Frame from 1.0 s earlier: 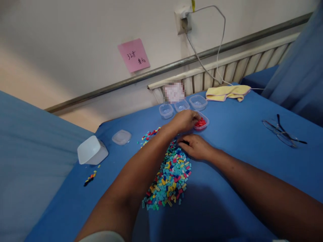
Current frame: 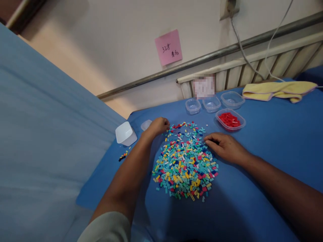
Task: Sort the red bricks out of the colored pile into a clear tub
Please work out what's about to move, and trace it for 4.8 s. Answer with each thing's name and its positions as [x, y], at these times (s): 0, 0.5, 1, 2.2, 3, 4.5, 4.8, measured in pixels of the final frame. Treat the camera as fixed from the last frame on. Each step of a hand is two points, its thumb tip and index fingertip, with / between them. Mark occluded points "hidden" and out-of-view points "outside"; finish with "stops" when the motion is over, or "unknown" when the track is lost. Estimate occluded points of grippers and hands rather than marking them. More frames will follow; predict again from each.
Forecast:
left hand: [172, 127]/[169, 128] [172, 132]/[168, 132] [176, 134]/[173, 134] [180, 128]/[181, 128] [229, 120]/[233, 122] [178, 128]/[177, 127] [179, 128]/[176, 127]

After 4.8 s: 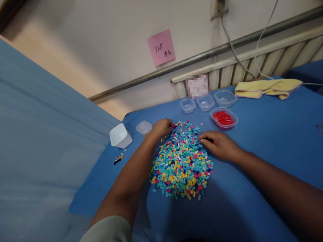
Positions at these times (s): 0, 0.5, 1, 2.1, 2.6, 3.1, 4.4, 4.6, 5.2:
left hand: [174, 129]/[171, 128] [181, 124]/[182, 122] [223, 116]/[226, 114] [178, 124]/[175, 125] [176, 128]/[172, 129] [182, 124]/[179, 124] [215, 116]/[213, 119] [223, 115]/[224, 113] [187, 115]/[190, 114]

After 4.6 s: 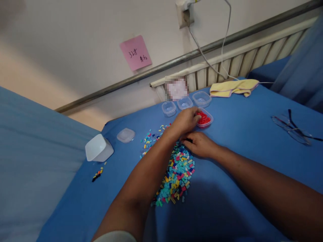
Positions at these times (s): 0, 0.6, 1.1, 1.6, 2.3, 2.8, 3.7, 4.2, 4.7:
clear tub of red bricks: [204, 119] [204, 119] [204, 119] [204, 119] [204, 119] [201, 120] stops
left hand: [199, 117]/[201, 115] [169, 120]/[172, 119] [170, 127]/[173, 126] [174, 144]/[172, 142] [147, 148]/[151, 144] [137, 143]/[143, 142] stops
right hand: [183, 142]/[180, 145] [182, 143]/[181, 146] [182, 143]/[181, 146] [181, 147]/[177, 143] [181, 158]/[178, 157] [196, 129]/[197, 125] [194, 130]/[205, 115] [193, 133]/[203, 117] [197, 128]/[207, 115]

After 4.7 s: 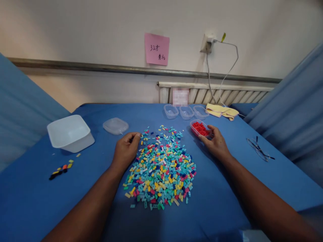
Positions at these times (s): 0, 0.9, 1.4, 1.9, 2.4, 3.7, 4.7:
clear tub of red bricks: [200, 129] [217, 119] stops
pile of colored bricks: [161, 170] [161, 170] [164, 166] [164, 151] [165, 151] [167, 151] [168, 146]
left hand: [140, 135]/[141, 137] [132, 131]/[134, 131] [161, 216]/[151, 168] [169, 160]/[165, 142] [151, 117]/[160, 119] [160, 155]/[151, 142] [168, 159]/[161, 144]
right hand: [200, 135]/[207, 126] [221, 124]/[227, 120] [180, 213]/[168, 174] [169, 158]/[163, 144] [170, 147]/[166, 135] [160, 155]/[154, 146] [169, 167]/[167, 147]

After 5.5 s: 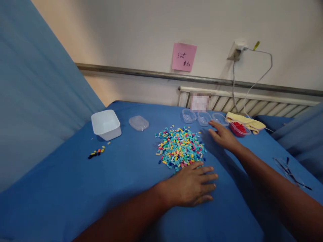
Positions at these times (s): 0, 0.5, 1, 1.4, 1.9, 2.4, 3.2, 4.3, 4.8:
empty clear tub: [220, 119] [220, 119] [218, 121] [223, 137] stops
left hand: [210, 198]/[212, 187] [196, 171]/[197, 167] [164, 134]/[166, 138] [165, 134]/[168, 134] [166, 135]/[166, 130] [165, 134]/[166, 130] [165, 135]/[166, 130] [166, 135]/[166, 131] [180, 155]/[179, 144]
right hand: [207, 131]/[205, 124] [200, 138]/[193, 131] [219, 129]/[217, 125] [221, 145]/[218, 138] [176, 147]/[181, 134] [160, 148]/[162, 136] [162, 147]/[164, 135] [184, 143]/[185, 131] [173, 169]/[175, 147]

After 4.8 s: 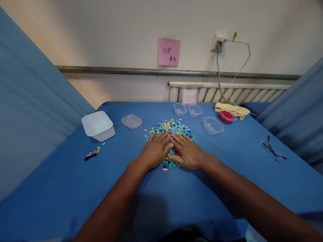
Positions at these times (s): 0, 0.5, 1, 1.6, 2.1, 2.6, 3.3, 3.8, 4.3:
left hand: [173, 146]/[172, 136] [184, 169]/[179, 145] [191, 154]/[187, 139] [196, 165]/[194, 148] [194, 172]/[193, 153] [229, 212]/[215, 198] [230, 207]/[217, 203] [224, 201]/[210, 199] [222, 200]/[206, 197]
right hand: [168, 159]/[168, 139] [188, 146]/[180, 138] [193, 162]/[190, 157] [198, 151]/[194, 152] [200, 145]/[195, 145] [199, 149]/[196, 150] [195, 159]/[196, 162] [201, 145]/[197, 144] [213, 129]/[213, 126]

